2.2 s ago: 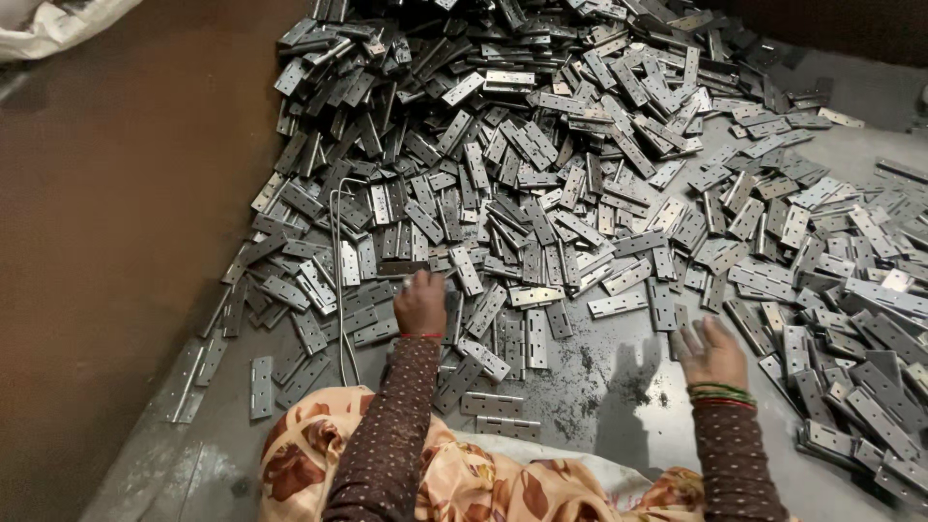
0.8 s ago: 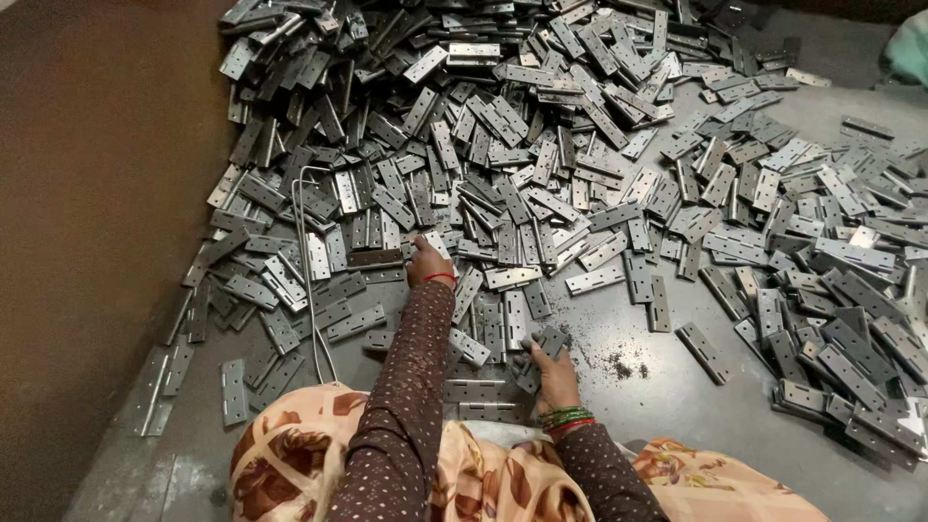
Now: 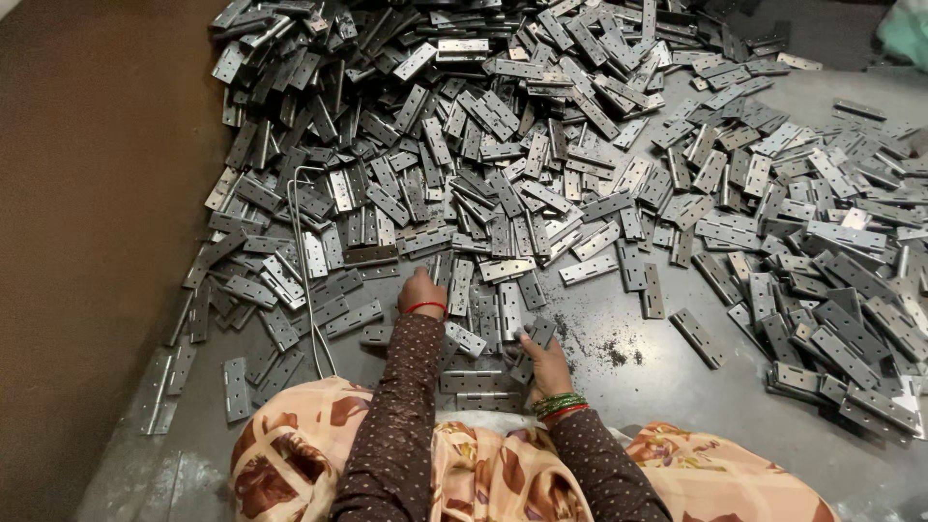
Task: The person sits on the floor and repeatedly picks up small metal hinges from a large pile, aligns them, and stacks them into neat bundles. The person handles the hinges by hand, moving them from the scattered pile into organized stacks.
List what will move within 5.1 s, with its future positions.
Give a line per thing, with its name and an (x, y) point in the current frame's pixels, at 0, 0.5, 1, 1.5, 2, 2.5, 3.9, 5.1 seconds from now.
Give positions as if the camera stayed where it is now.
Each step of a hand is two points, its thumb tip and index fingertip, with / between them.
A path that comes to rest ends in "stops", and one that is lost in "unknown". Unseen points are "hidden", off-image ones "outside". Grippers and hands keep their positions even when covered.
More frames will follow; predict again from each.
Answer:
bundle of metal hinges: (532, 349) (533, 342) (483, 331) (467, 328) (477, 335) (447, 360) (508, 302) (519, 306)
left hand: (443, 284)/(429, 276) (474, 294)/(458, 280) (396, 337)/(416, 312) (395, 362)/(398, 325) (392, 321)/(392, 301) (406, 318)/(431, 304) (506, 319)/(499, 283) (511, 317)/(512, 279)
right hand: (526, 334)/(527, 328) (522, 331)/(522, 325) (481, 338)/(478, 318) (475, 354)/(480, 323) (475, 353)/(488, 329) (449, 372)/(440, 358) (501, 325)/(520, 291) (521, 322)/(533, 283)

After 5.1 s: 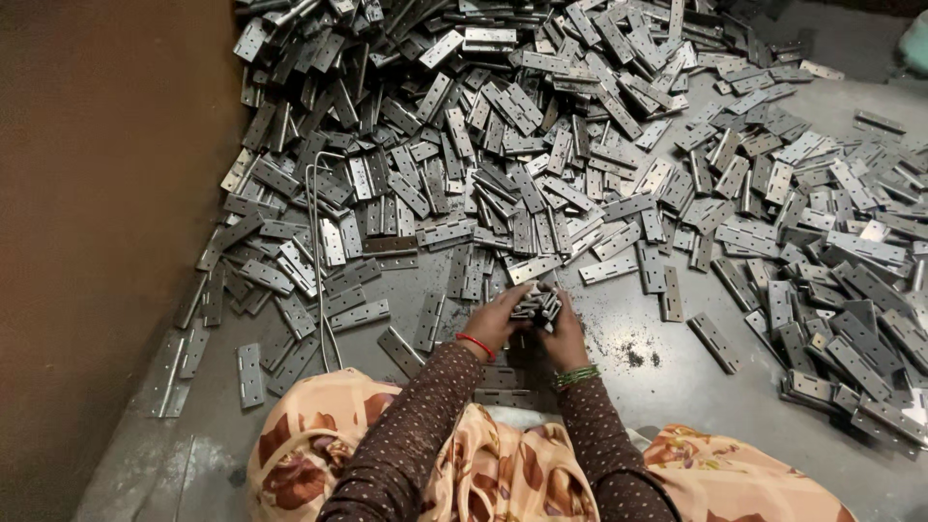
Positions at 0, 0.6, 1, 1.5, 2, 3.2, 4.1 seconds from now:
bundle of metal hinges: (536, 307) (537, 307) (570, 317) (829, 301) hidden hidden hidden
bundle of metal hinges: hidden hidden hidden hidden (482, 332) (484, 317) (520, 310)
left hand: (529, 318)/(533, 280) (528, 317)/(523, 283) (569, 333)/(570, 303) (505, 323)/(505, 301) (482, 340)/(483, 334) (481, 332)/(474, 309) (508, 306)/(512, 280)
right hand: (536, 324)/(551, 285) (537, 326)/(553, 292) (585, 312)/(564, 308) (903, 311)/(813, 315) (534, 371)/(541, 351) (501, 397)/(497, 374) (533, 323)/(534, 295)

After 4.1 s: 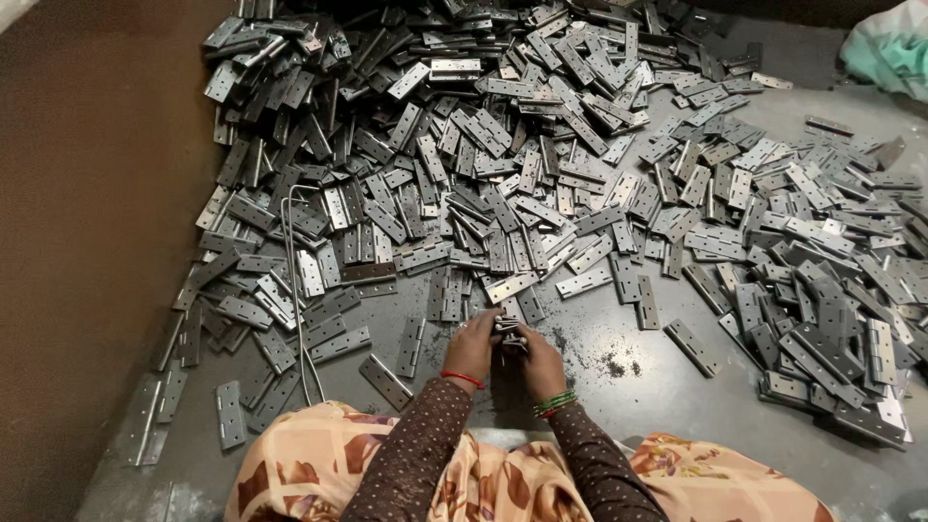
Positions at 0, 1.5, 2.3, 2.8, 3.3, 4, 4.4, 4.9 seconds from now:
bundle of metal hinges: hidden hidden (483, 322) (467, 299) (471, 292) (474, 283) (500, 301) (514, 327)
left hand: (495, 330)/(498, 304) (501, 208)/(486, 192) (469, 297)/(457, 279) (470, 311)/(443, 308) (489, 311)/(447, 301) (492, 307)/(461, 301) (496, 319)/(474, 284) (499, 340)/(493, 301)
right hand: (521, 345)/(520, 317) (582, 322)/(570, 319) (537, 342)/(541, 328) (479, 274)/(496, 247) (481, 270)/(489, 265) (484, 299)/(486, 269) (512, 322)/(519, 293) (520, 342)/(522, 310)

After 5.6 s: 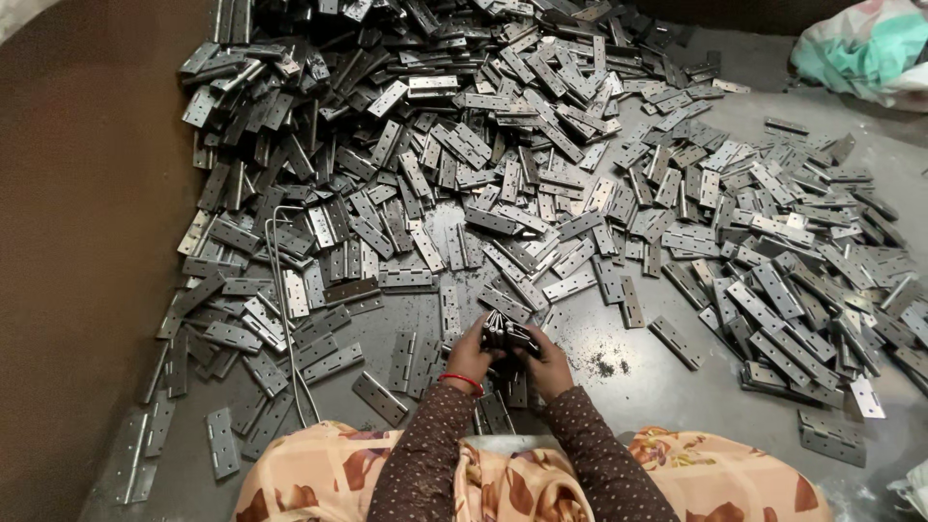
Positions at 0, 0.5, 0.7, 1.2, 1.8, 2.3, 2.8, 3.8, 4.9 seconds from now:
bundle of metal hinges: (509, 335) (532, 331) (540, 333) (550, 328) (795, 284) (759, 282) stops
bundle of metal hinges: hidden hidden hidden hidden hidden hidden (536, 308) (597, 284) (641, 332)
left hand: (501, 353)/(489, 309) (524, 352)/(514, 319) (527, 349)/(529, 322) (564, 353)/(567, 324) (483, 337)/(478, 315) (504, 361)/(503, 342) (493, 304)/(503, 293) (562, 261)/(553, 243) (559, 297)/(561, 282)
right hand: (517, 352)/(519, 326) (532, 339)/(547, 317) (534, 341)/(546, 321) (580, 325)/(553, 326) (876, 312)/(826, 324) (533, 345)/(517, 327) (544, 326)/(533, 323) (592, 298)/(619, 288) (647, 343)/(667, 326)

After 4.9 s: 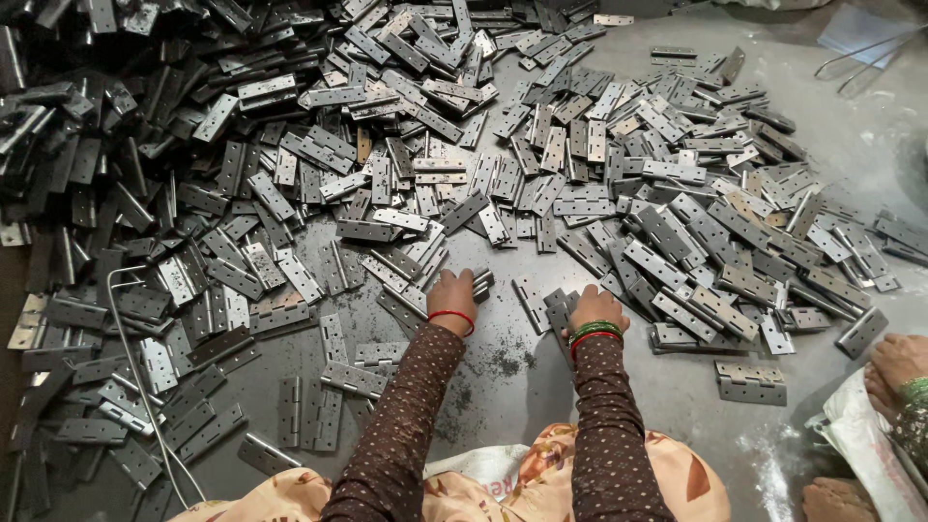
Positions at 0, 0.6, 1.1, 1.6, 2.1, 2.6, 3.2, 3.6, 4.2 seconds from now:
bundle of metal hinges: (563, 315) (552, 317) (511, 300) (509, 297) (398, 352) (391, 365) (520, 298) (757, 277) hidden
left hand: (467, 299)/(466, 282) (469, 299)/(462, 286) (509, 318)/(482, 306) (511, 320)/(488, 302) (397, 365)/(376, 330) (388, 381)/(362, 336) (505, 322)/(506, 290) (368, 390)/(361, 369) (412, 313)/(390, 290)
right hand: (570, 327)/(589, 302) (558, 331)/(571, 323) (513, 314)/(541, 298) (512, 313)/(528, 294) (407, 369)/(407, 330) (407, 383)/(402, 339) (552, 277)/(525, 270) (809, 297)/(776, 283) (510, 328)/(517, 319)

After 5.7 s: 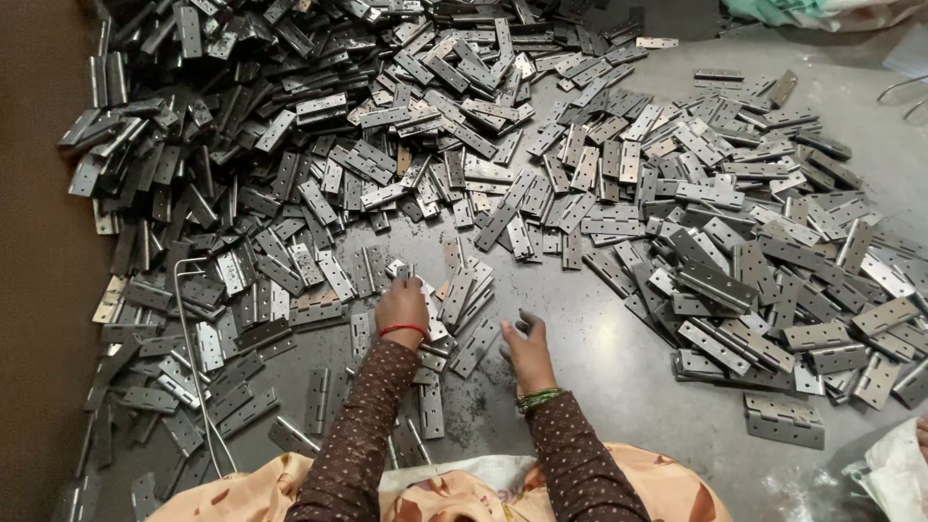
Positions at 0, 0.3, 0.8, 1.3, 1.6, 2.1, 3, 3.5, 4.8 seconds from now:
bundle of metal hinges: (476, 347) (466, 351) (470, 345) (497, 316) (495, 317) (496, 310) (493, 318) (489, 325) (484, 324)
left hand: (416, 294)/(416, 287) (417, 307)/(399, 293) (407, 295)/(391, 287) (443, 306)/(414, 290) (449, 289)/(427, 284) (457, 246)/(441, 239) (461, 280)/(433, 257) (468, 281)/(469, 269) (468, 295)/(467, 290)
right hand: (506, 321)/(522, 313) (479, 361)/(457, 338) (486, 344)/(479, 336) (497, 306)/(508, 311) (497, 309)/(505, 312) (497, 303)/(503, 304) (493, 309)/(506, 311) (488, 311)/(508, 311) (492, 313)/(514, 318)

